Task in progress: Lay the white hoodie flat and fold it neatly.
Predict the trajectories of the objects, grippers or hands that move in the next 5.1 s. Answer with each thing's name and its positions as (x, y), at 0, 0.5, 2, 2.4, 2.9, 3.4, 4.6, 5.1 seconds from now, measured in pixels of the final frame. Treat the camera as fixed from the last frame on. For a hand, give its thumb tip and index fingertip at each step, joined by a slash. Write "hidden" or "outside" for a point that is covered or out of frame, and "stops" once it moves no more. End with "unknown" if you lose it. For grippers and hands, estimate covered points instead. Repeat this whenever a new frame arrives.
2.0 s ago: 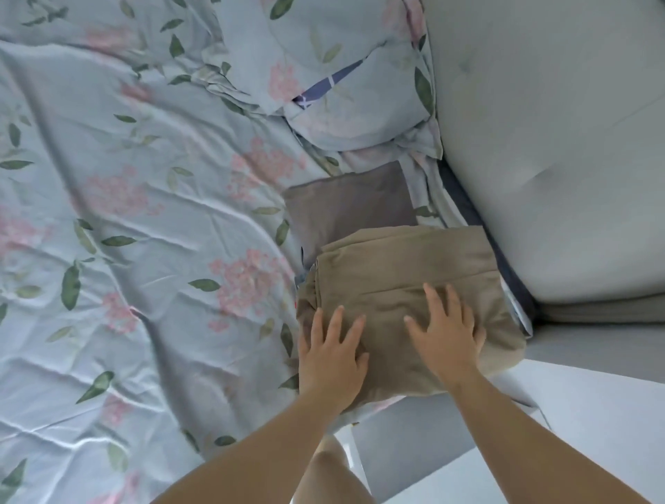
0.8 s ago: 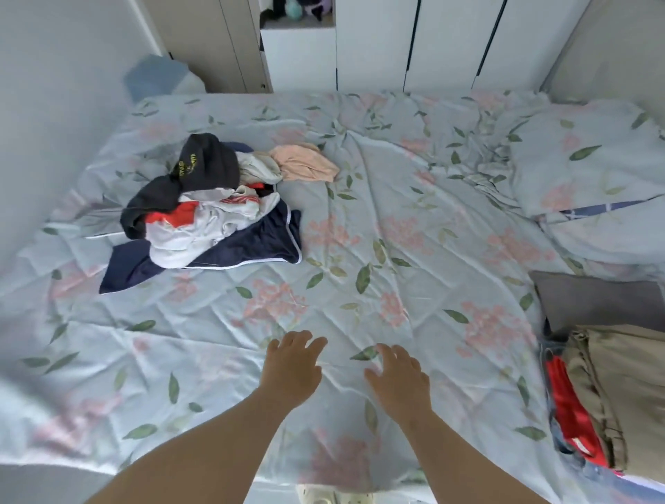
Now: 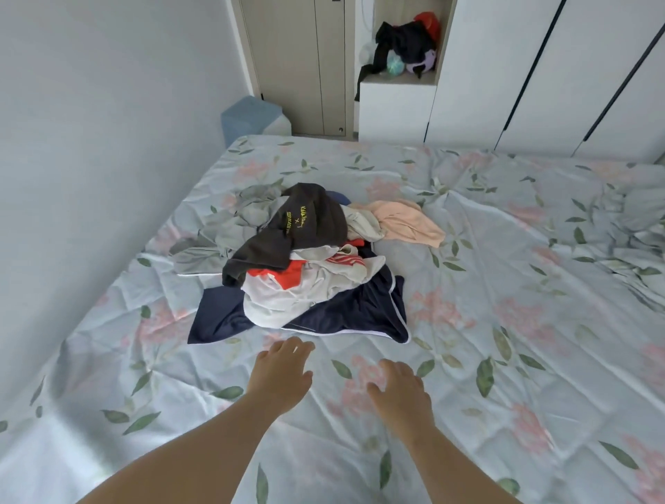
white hoodie with red stripes: (310, 286) (310, 286) (403, 345) (408, 397) (421, 402) (393, 372) (397, 379) (380, 392)
left hand: (311, 362)/(314, 336) (311, 309)/(320, 288) (407, 272)/(407, 283) (428, 348)/(446, 363) (418, 343)/(431, 348) (390, 404)/(390, 406) outside/(468, 428) (394, 328)/(407, 350)
right hand: (371, 377)/(378, 356) (348, 334)/(353, 321) (495, 389)/(500, 344) (538, 425)/(534, 441) (590, 367)/(581, 390) (511, 474)/(529, 492) (564, 345)/(561, 351) (533, 397)/(524, 392)

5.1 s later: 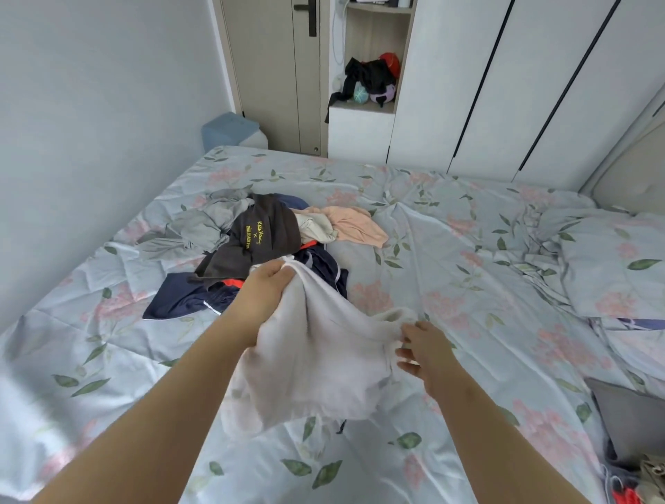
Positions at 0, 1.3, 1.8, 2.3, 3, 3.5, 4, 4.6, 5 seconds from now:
white hoodie with red stripes: (312, 358) (345, 217) (387, 162) (375, 355) (362, 376) (351, 380) (351, 380) (344, 394) (339, 398)
left hand: (290, 266)/(297, 280) (342, 80)/(340, 82) outside (375, 313)/(374, 297) (314, 309)/(323, 315) (307, 326)/(304, 320) (284, 325)/(281, 294) (303, 334)/(289, 330) (296, 320)/(288, 327)
right hand: (399, 328)/(395, 327) (454, 28)/(429, 45) outside (414, 249)/(399, 249) (416, 279)/(411, 280) (404, 273)/(391, 286) (402, 290)/(385, 301) (365, 314)/(378, 319) (363, 355)/(365, 356)

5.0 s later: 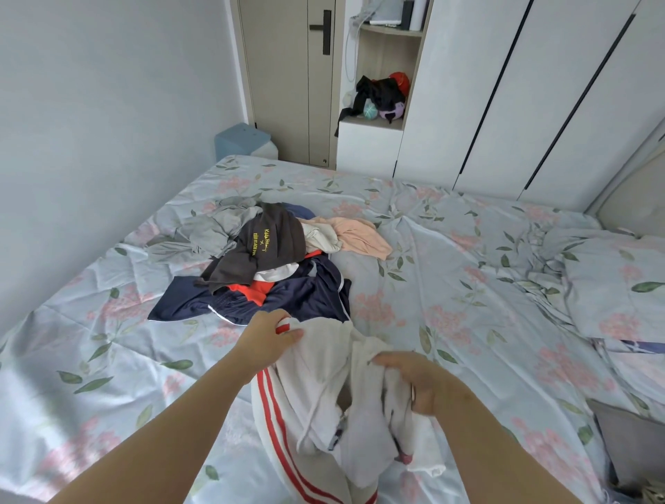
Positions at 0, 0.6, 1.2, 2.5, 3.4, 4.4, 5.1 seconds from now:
white hoodie with red stripes: (338, 405) (345, 417) (344, 402) (403, 350) outside (476, 437) (424, 454)
left hand: (299, 326)/(290, 333) (309, 342)/(308, 339) (339, 332)/(334, 331) (301, 204)/(315, 192) (188, 236)/(217, 238) (389, 300)/(390, 304) (399, 358)/(395, 388)
right hand: (363, 363)/(365, 365) (353, 377)/(349, 381) (338, 321)/(328, 311) (554, 226)/(538, 237) outside (556, 333)/(557, 330) (463, 403)/(456, 417)

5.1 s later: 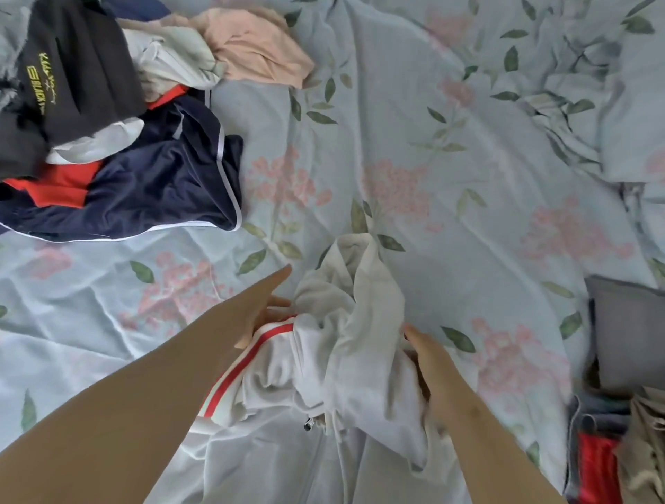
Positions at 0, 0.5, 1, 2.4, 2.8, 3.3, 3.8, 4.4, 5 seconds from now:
white hoodie with red stripes: (327, 405) (343, 321) (342, 307) (338, 318) (359, 305) (346, 308) (364, 309) (348, 332) (337, 349)
left hand: (298, 271)/(299, 311) (310, 171)/(313, 162) (285, 239)/(267, 214) (337, 314)/(330, 287) (371, 310)/(358, 284) (375, 337)/(362, 304) (375, 342)/(361, 312) (363, 452)/(355, 402) (319, 433)/(317, 429)
right hand: (396, 323)/(388, 336) (405, 186)/(411, 165) (397, 257)/(432, 236) (418, 335)/(418, 330) (606, 247)/(621, 235) (435, 363)/(450, 351) (635, 306)/outside (412, 447)/(408, 440) (368, 466)/(368, 461)

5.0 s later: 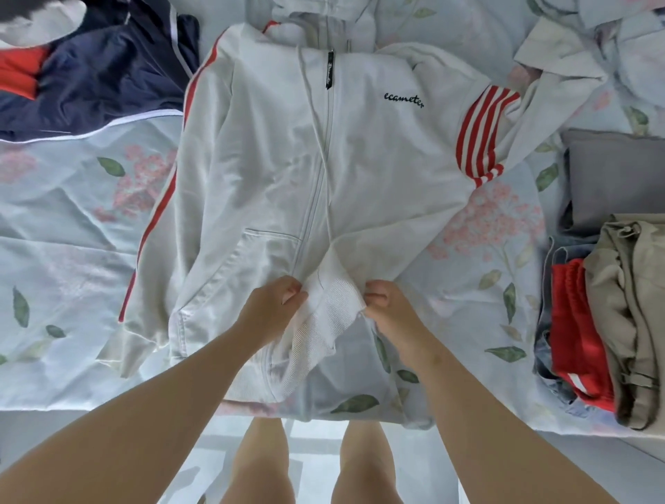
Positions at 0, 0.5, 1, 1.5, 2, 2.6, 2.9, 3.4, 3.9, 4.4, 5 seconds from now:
white hoodie with red stripes: (312, 203) (318, 200) (338, 225) (340, 222) (319, 223) (318, 216) (325, 208) (323, 207) (319, 210) (320, 233) (319, 242)
left hand: (303, 289)/(302, 289) (321, 315)/(322, 310) (289, 367)/(295, 340) (246, 354)/(247, 344) (188, 358)/(186, 350) (222, 289)/(231, 285) (236, 250)/(243, 243) (230, 269)/(236, 251) (197, 259)/(216, 258) (155, 361)/(149, 336) (201, 399)/(183, 358)
right hand: (349, 301)/(350, 297) (407, 366)/(409, 375) (425, 424)/(445, 395) (302, 390)/(317, 347) (311, 384)/(318, 336) (301, 420)/(341, 350) (409, 357)/(411, 348) (400, 389)/(410, 375) (422, 428)/(426, 409) (577, 495)/(574, 460) (479, 463)/(475, 422)

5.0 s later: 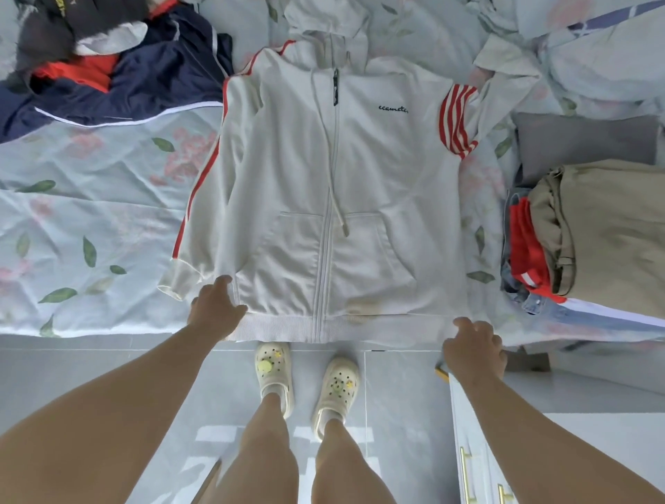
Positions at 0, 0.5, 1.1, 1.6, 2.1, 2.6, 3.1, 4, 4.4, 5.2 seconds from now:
white hoodie with red stripes: (332, 187) (333, 189) (344, 191) (344, 191) (346, 189) (314, 164) (318, 157) (341, 183) (342, 186) (344, 188)
left hand: (243, 306)/(227, 279) (300, 304)/(296, 280) (320, 307)/(320, 285) (226, 252)/(232, 239) (201, 237)/(196, 238) (66, 157)/(70, 161) (91, 106)/(99, 103) (295, 149)/(296, 146) (243, 143)/(240, 142) (310, 99)/(301, 87)
right hand: (459, 339)/(456, 318) (443, 312)/(460, 307) (469, 312)/(481, 285) (330, 257)/(331, 243) (284, 230)/(291, 223) (258, 194)/(268, 189) (271, 182)/(279, 178) (396, 157)/(396, 160) (405, 137)/(411, 139) (376, 73)/(391, 52)

